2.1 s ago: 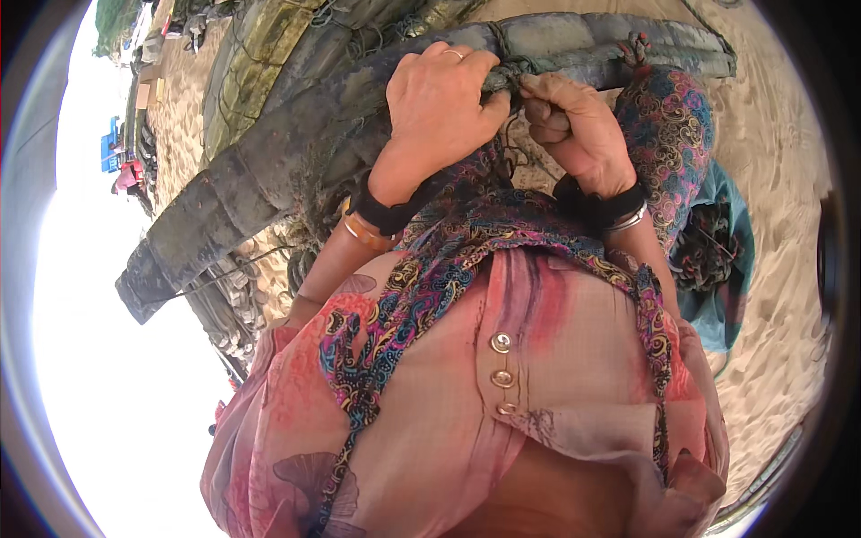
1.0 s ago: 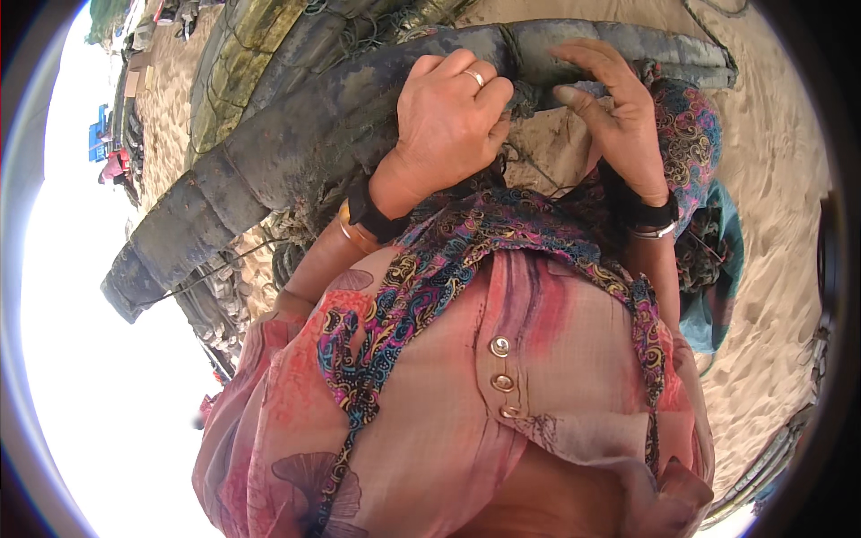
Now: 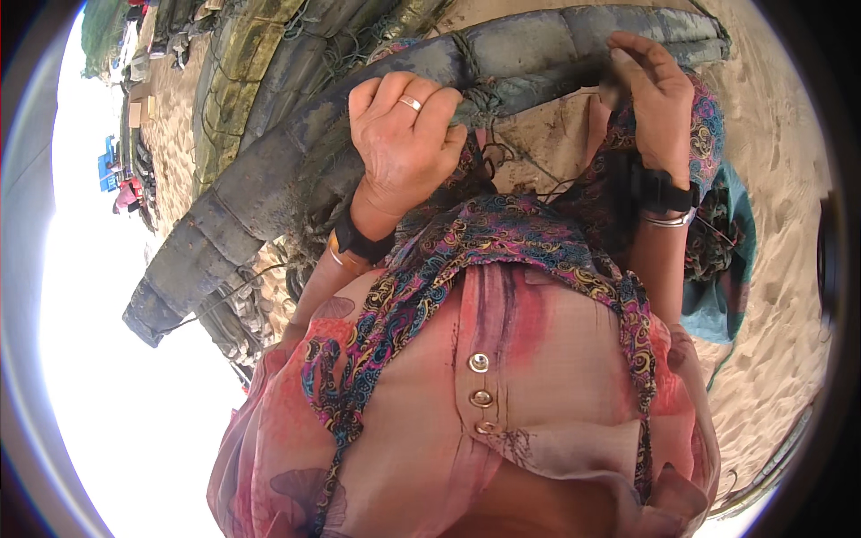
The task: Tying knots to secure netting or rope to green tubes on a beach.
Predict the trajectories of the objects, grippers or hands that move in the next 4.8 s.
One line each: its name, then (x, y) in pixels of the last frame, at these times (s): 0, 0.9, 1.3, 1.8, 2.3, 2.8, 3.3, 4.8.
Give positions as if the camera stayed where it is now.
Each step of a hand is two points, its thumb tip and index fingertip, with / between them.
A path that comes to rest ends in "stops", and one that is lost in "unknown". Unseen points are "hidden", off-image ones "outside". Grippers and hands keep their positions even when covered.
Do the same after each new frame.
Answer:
long dark grey-green padded tube: (343, 118) (327, 128) (327, 133) (325, 129) (316, 138) (326, 130) (327, 128) (328, 135)
green tying rope: (482, 102) (485, 90) (492, 92) (482, 85) (471, 87) (490, 94) (489, 95) (496, 97)
left hand: (448, 123)/(456, 103) (455, 84)/(457, 68) (478, 88)/(471, 73) (460, 71)/(448, 70) (463, 65)/(448, 64) (473, 105)/(459, 74) (474, 117)/(459, 76) (470, 109)/(464, 84)
right hand: (610, 58)/(608, 40) (506, 102)/(506, 69) (503, 96)/(505, 81) (528, 92)/(523, 66) (482, 111)/(490, 86) (501, 106)/(513, 81) (506, 104)/(508, 74) (515, 95)/(512, 85)

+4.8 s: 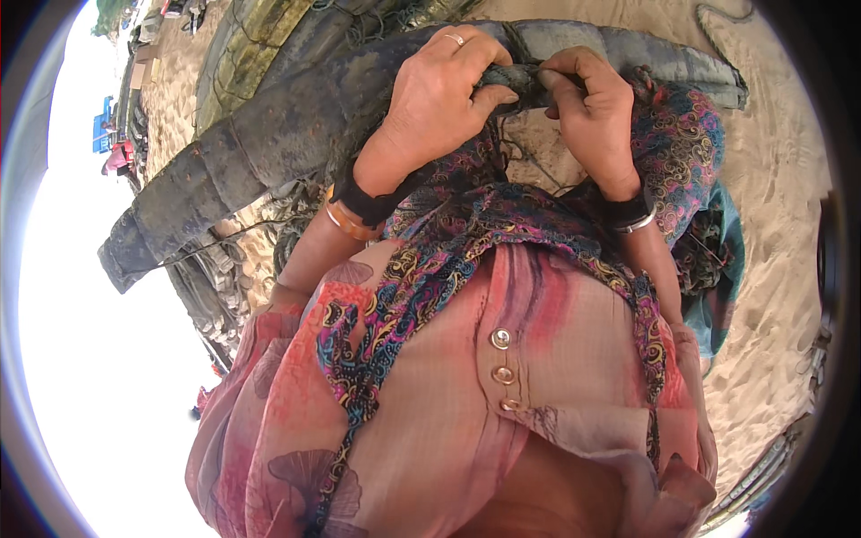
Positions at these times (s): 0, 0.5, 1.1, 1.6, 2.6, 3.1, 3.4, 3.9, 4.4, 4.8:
left hand: (500, 88)/(501, 63) (498, 90)/(516, 76) (498, 80)/(511, 59) (503, 98)/(516, 94) (506, 107)/(513, 87) (497, 98)/(519, 80) (499, 88)/(512, 64) (495, 86)/(510, 75) (498, 89)/(521, 82) (492, 72)/(506, 53)
right hand: (544, 82)/(543, 72) (553, 92)/(558, 81) (543, 92)/(554, 88) (547, 102)/(559, 99) (539, 113)/(548, 103) (546, 85)/(554, 79) (547, 92)/(552, 84) (541, 95)/(540, 98) (529, 103)/(531, 102) (529, 137)/(536, 129)

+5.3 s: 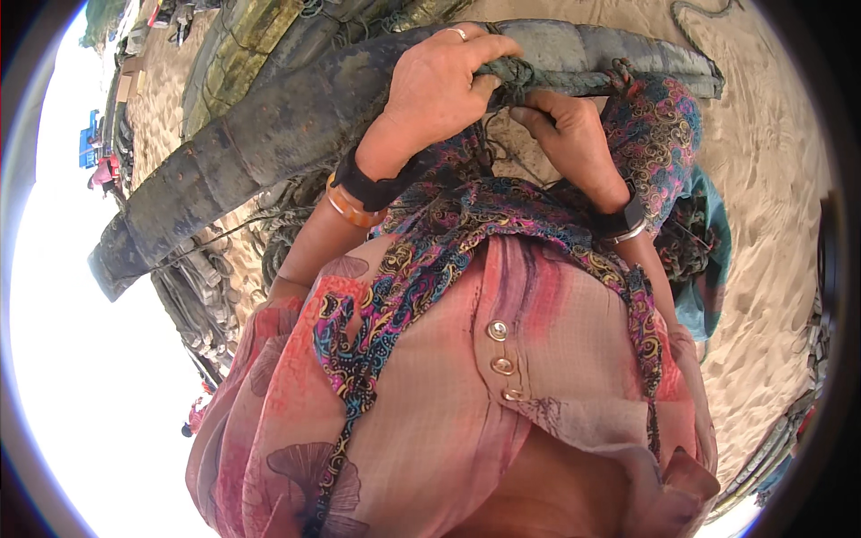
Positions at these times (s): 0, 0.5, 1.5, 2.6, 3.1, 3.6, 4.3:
green tying rope: (517, 81) (520, 79) (517, 71) (509, 74) (506, 75) (502, 60) (498, 46)
left hand: (491, 75)/(505, 57) (491, 78)/(510, 59) (504, 67)/(508, 51) (489, 56)/(502, 46) (479, 58)/(485, 56) (500, 70)/(486, 41) (485, 93)/(495, 78)
right hand: (520, 111)/(526, 105) (527, 92)/(529, 92) (524, 87)/(524, 91) (516, 93)/(519, 97) (552, 73)/(551, 66) (519, 52)/(518, 58) (499, 10)/(502, 6)

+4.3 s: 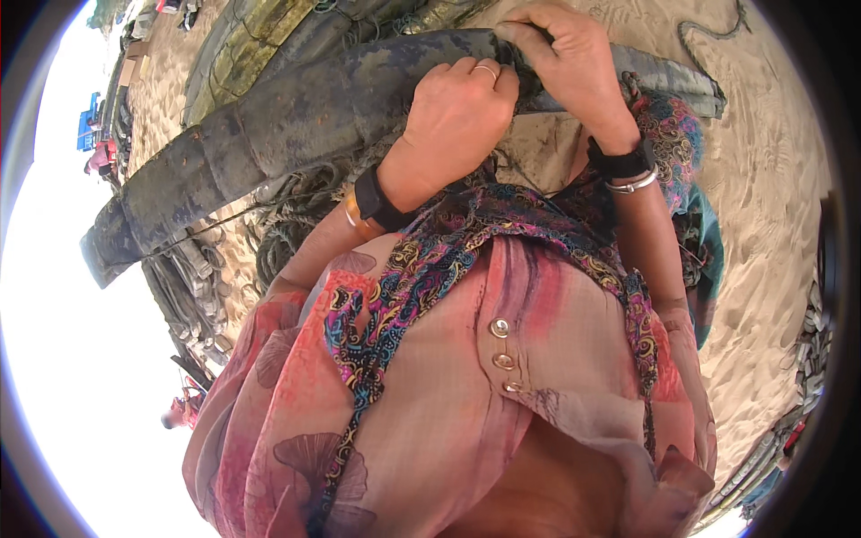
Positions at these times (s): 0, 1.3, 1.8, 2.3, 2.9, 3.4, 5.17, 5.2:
green tying rope: (514, 56) (531, 85) (533, 83) (535, 84) (530, 86) (527, 91) (517, 89) (516, 89)
left hand: (497, 102)/(509, 87) (503, 92)/(521, 63) (514, 95)/(524, 66) (515, 95)/(518, 66) (511, 80)/(503, 66) (515, 78)/(507, 64) (497, 75)/(495, 66) (497, 71)/(497, 62)
right hand: (519, 21)/(522, 17) (580, 109)/(567, 98) (543, 91)/(548, 87) (550, 94)/(554, 90) (550, 89)/(549, 79) (553, 102)/(564, 82) (626, 32)/(607, 14) (607, 45)/(594, 25)

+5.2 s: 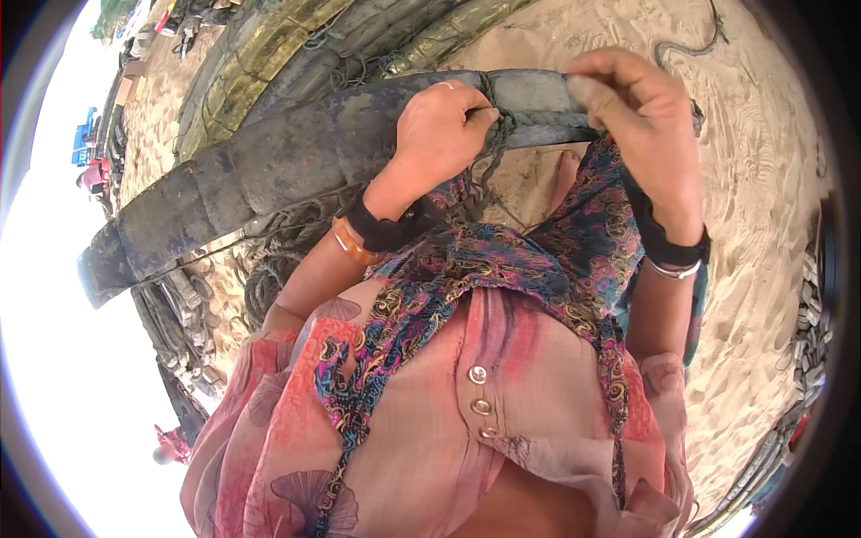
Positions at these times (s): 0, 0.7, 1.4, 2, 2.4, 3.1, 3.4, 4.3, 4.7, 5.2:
green tying rope: (500, 129) (479, 113) (498, 79) (499, 124) (497, 125) (521, 125) stops
left hand: (483, 112)/(483, 103) (503, 129)/(501, 85) (479, 94)/(481, 74) (462, 149)/(456, 123) (463, 154)/(461, 126) (459, 133)/(491, 91) (498, 129)/(509, 92) (498, 131)/(501, 110) stops
right hand: (587, 86)/(575, 66) (489, 96)/(489, 99) (525, 74)/(527, 78) (555, 101)/(552, 93) (510, 135)/(500, 152) (533, 161)/(527, 154) (536, 125)/(525, 140) (537, 104)/(525, 86) (531, 114)/(524, 102) (536, 109)/(528, 100)

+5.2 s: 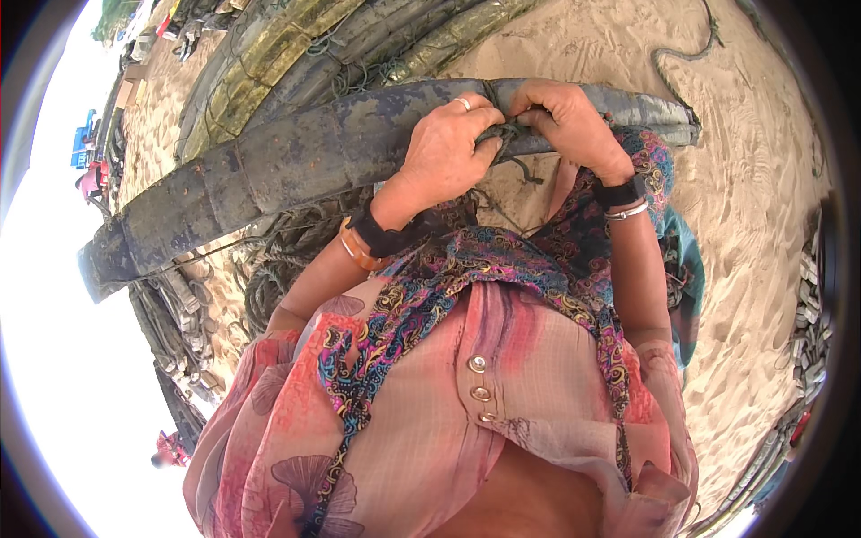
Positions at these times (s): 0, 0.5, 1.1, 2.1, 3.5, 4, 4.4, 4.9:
green tying rope: (509, 132) (512, 124) (518, 119) (509, 125) (533, 146) (497, 90) (494, 105) (493, 127)
left hand: (493, 142)/(497, 121) (493, 143)/(497, 120) (504, 148)/(497, 122) (490, 145)/(492, 121) (496, 128)/(504, 114) (472, 127)/(473, 115) (478, 145)/(459, 101) (471, 127)/(457, 62)
right hand: (527, 116)/(520, 108) (538, 102)/(522, 96) (566, 95)/(553, 81) (518, 138)/(523, 124) (569, 225)/(557, 167) (559, 53)/(553, 40) (544, 63)/(548, 46) (501, 222)/(511, 206)

